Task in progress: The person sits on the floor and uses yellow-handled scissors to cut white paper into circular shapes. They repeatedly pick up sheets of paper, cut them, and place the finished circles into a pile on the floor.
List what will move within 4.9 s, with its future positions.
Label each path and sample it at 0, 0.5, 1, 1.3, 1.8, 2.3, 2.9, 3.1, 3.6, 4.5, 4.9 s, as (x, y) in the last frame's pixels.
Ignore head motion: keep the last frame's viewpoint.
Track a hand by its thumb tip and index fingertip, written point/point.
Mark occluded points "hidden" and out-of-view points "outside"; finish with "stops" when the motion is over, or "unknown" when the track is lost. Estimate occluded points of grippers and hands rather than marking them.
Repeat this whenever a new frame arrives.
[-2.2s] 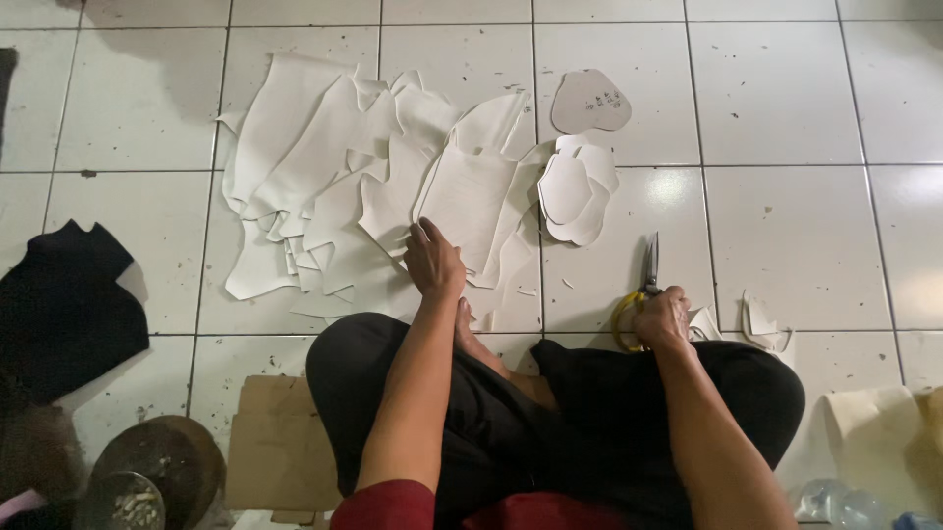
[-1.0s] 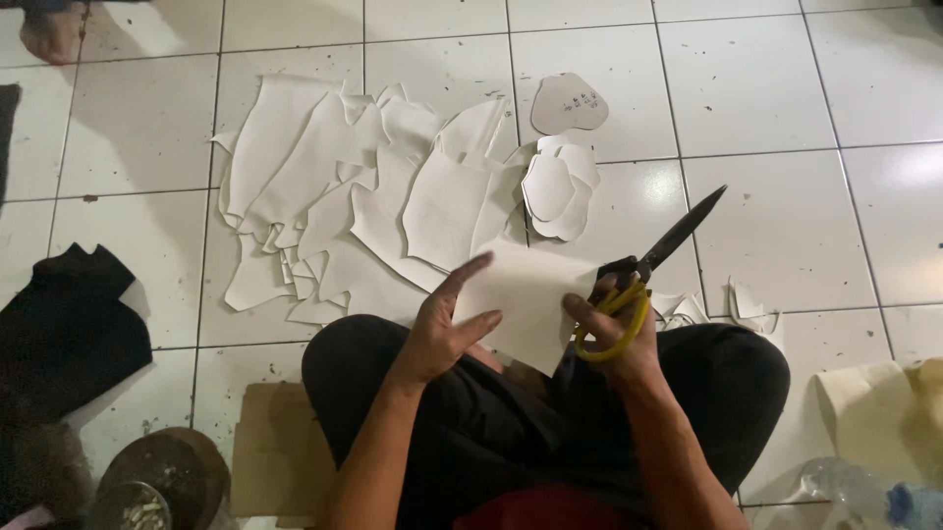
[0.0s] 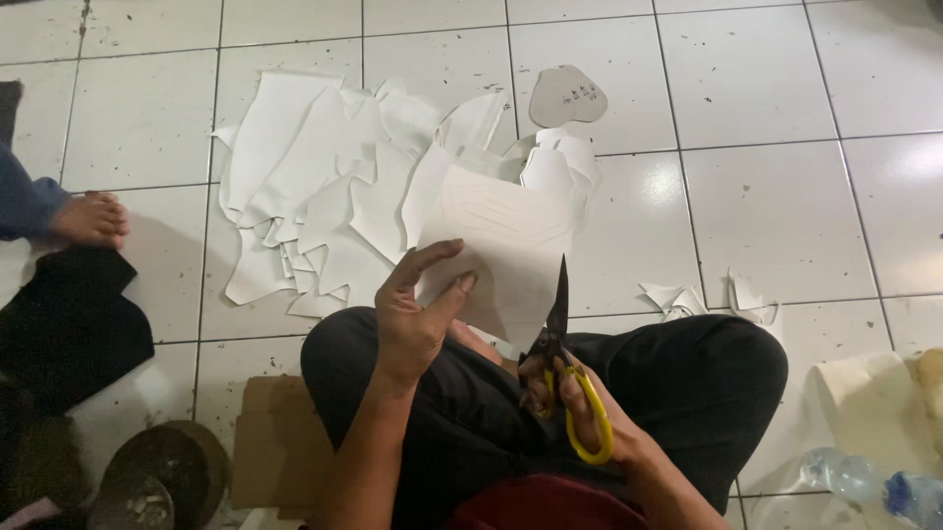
yellow-handled scissors: (556, 350) (561, 352) (567, 349) (564, 349) (566, 350) (574, 362) (560, 370) (555, 367) (555, 367) stops
white paper sheet with traced outline: (498, 258) (491, 252) (491, 251) (487, 253) (501, 254) (497, 261) (488, 275) (496, 297) (487, 306) (482, 333) (497, 353)
left hand: (470, 279)/(461, 247) (478, 288)/(465, 245) (474, 286)/(464, 243) (466, 280)/(456, 240) (477, 294)/(477, 248) (469, 293)/(475, 237) (458, 290)/(471, 247) (478, 312)/(496, 261) (481, 306)/(494, 255) (493, 330)/(514, 260) (514, 338)/(528, 250)
right hand: (563, 375)/(525, 378) (551, 372)/(525, 357) (555, 362)/(548, 380) (554, 374)/(550, 387) (562, 367)/(546, 376) (569, 384)/(570, 394) (563, 401)/(573, 411) (551, 404)/(550, 397) (547, 392)/(556, 404) (550, 391)/(560, 397) (543, 379)/(541, 386)

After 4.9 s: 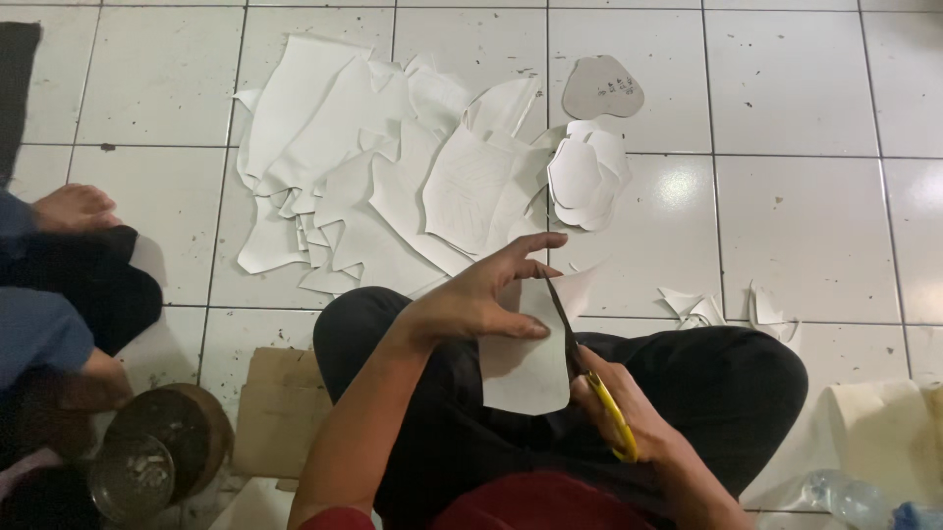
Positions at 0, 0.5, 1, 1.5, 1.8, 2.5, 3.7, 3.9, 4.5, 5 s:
yellow-handled scissors: (578, 358) (616, 313) (594, 333) (587, 352) (587, 349) (590, 341) (620, 302) (585, 324) (586, 332) (590, 348)
white paper sheet with traced outline: (525, 347) (551, 341) (530, 298) (523, 298) (527, 299) (532, 314) (543, 290) (509, 266) (514, 267) (494, 263)
left hand: (545, 334)/(566, 244) (546, 303)/(539, 249) (527, 303)/(531, 267) (516, 302)/(531, 262) (519, 304)/(537, 263) (524, 319)/(551, 286) (570, 340)/(546, 277) (512, 279)/(502, 266) (520, 301)/(516, 285) (498, 284)/(508, 264)
right hand: (565, 377)/(559, 383) (568, 332)/(571, 334) (585, 360)/(563, 345) (578, 372)/(567, 381) (581, 371)/(578, 382) (579, 363)/(575, 367) (576, 308)/(571, 313) (582, 354)/(548, 345) (572, 351)/(560, 354) (584, 375)/(595, 387)

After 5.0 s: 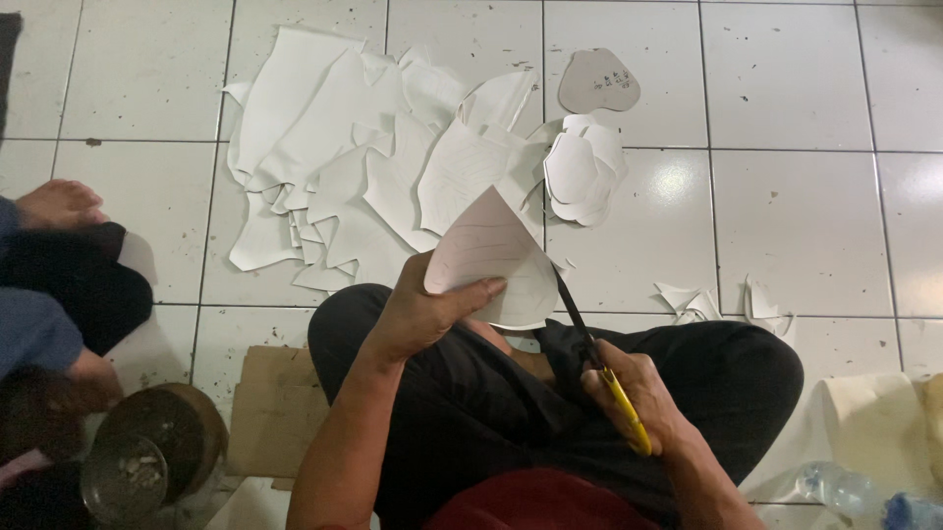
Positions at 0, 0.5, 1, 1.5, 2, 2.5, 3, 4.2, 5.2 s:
yellow-handled scissors: (589, 346) (584, 340) (611, 318) (590, 337) (572, 348) (571, 341) (576, 338) (615, 346) (645, 321)
white paper sheet with traced outline: (494, 262) (509, 275) (536, 319) (519, 287) (516, 292) (521, 293) (533, 304) (523, 315) (595, 180)
white paper piece with traced outline: (522, 314) (522, 314) (522, 314) hidden hidden hidden hidden hidden (523, 291)
left hand: (498, 283)/(508, 262) (511, 296)/(516, 285) (540, 340)/(546, 291) (509, 284)/(511, 266) (514, 289)/(519, 253) (516, 288)/(516, 254) (533, 302)/(531, 262) (527, 305)/(544, 280) (508, 273)/(509, 266)
right hand: (584, 373)/(594, 386) (577, 366)/(567, 363) (565, 344)/(573, 356) (582, 364)/(565, 369) (566, 375)/(561, 381) (562, 369)/(559, 381) (559, 367)/(545, 361) (606, 372)/(614, 387) (639, 326)/(621, 351)

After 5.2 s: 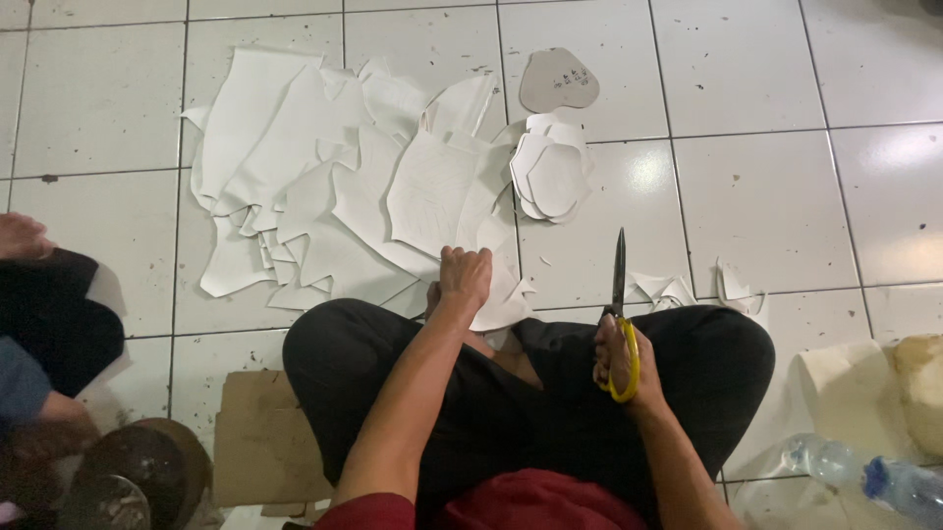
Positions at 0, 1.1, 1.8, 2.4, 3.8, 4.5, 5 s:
yellow-handled scissors: (616, 311) (588, 302) (604, 308) (554, 348) (568, 329) (625, 292) (562, 325)
white paper piece with traced outline: (498, 291) (520, 322) (471, 276) (493, 276) (498, 298) (552, 304) (468, 282)
left hand: (483, 275)/(483, 267) (515, 328)/(489, 232) (451, 299)/(450, 291) (474, 298)/(474, 259) (486, 313)/(494, 275) (434, 289)/(508, 278) (491, 326)/(494, 296)
right hand: (611, 316)/(596, 342) (566, 328)/(562, 331) (588, 326)/(572, 332) (545, 368)/(528, 367) (560, 349)/(552, 362) (576, 299)/(571, 289) (562, 350)/(529, 356)

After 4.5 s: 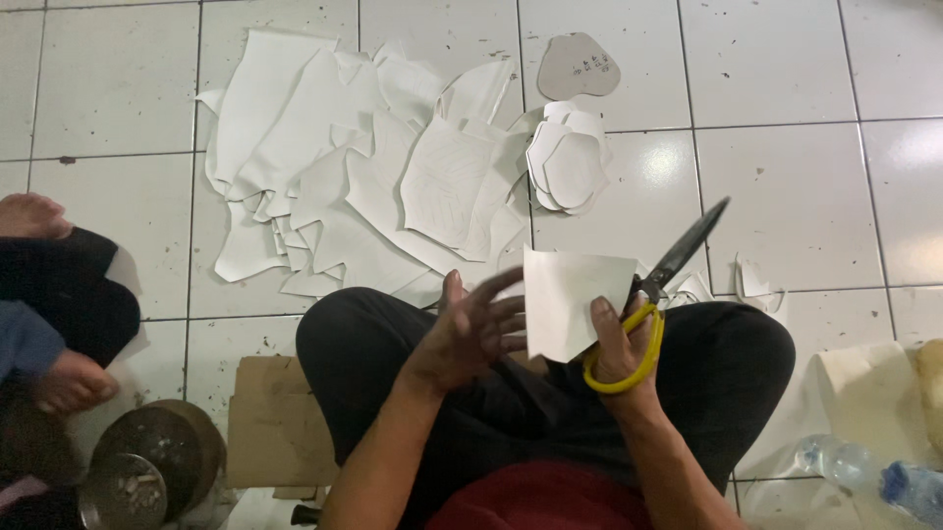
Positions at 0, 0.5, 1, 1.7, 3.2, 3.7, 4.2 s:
yellow-handled scissors: (648, 290) (580, 322) (570, 329) (573, 332) (573, 324) (573, 326) (567, 338)
white paper piece with traced outline: (572, 300) (484, 276) (492, 280) (473, 242) (505, 254) (498, 256) (506, 269)
left hand: (452, 283)/(526, 273) (507, 320)/(511, 290) (508, 308)/(532, 292) (507, 280)/(508, 306) (526, 301)/(524, 256) (529, 288)/(518, 264) (498, 291)/(505, 246)
right hand: (597, 296)/(592, 286) (580, 347)/(545, 352) (554, 351)/(544, 356) (560, 353)/(566, 371) (556, 348)/(546, 343) (561, 345)/(556, 364) (554, 365)/(549, 362)

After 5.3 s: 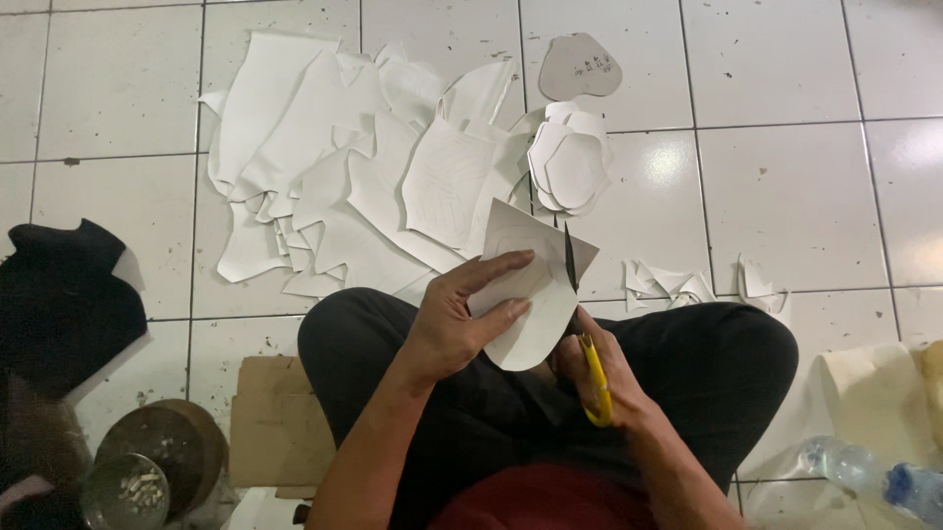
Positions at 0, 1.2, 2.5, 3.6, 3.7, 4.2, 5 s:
yellow-handled scissors: (576, 315) (589, 295) (549, 314) (544, 245) (543, 245) (536, 249) (496, 178)
white paper piece with traced outline: (528, 286) (508, 305) (466, 338) (455, 279) (459, 276) (453, 272) (392, 109)
left hand: (527, 303)/(526, 254) (507, 313)/(526, 254) (477, 417)/(476, 351) (463, 296)/(467, 263) (464, 293)/(473, 264) (473, 285)/(466, 253) (427, 124)/(419, 104)
right hand: (562, 340)/(542, 328) (577, 316)/(573, 329) (509, 335)/(517, 352) (509, 262)/(517, 275) (510, 264)/(517, 268) (505, 268)/(518, 276) (479, 193)/(473, 209)

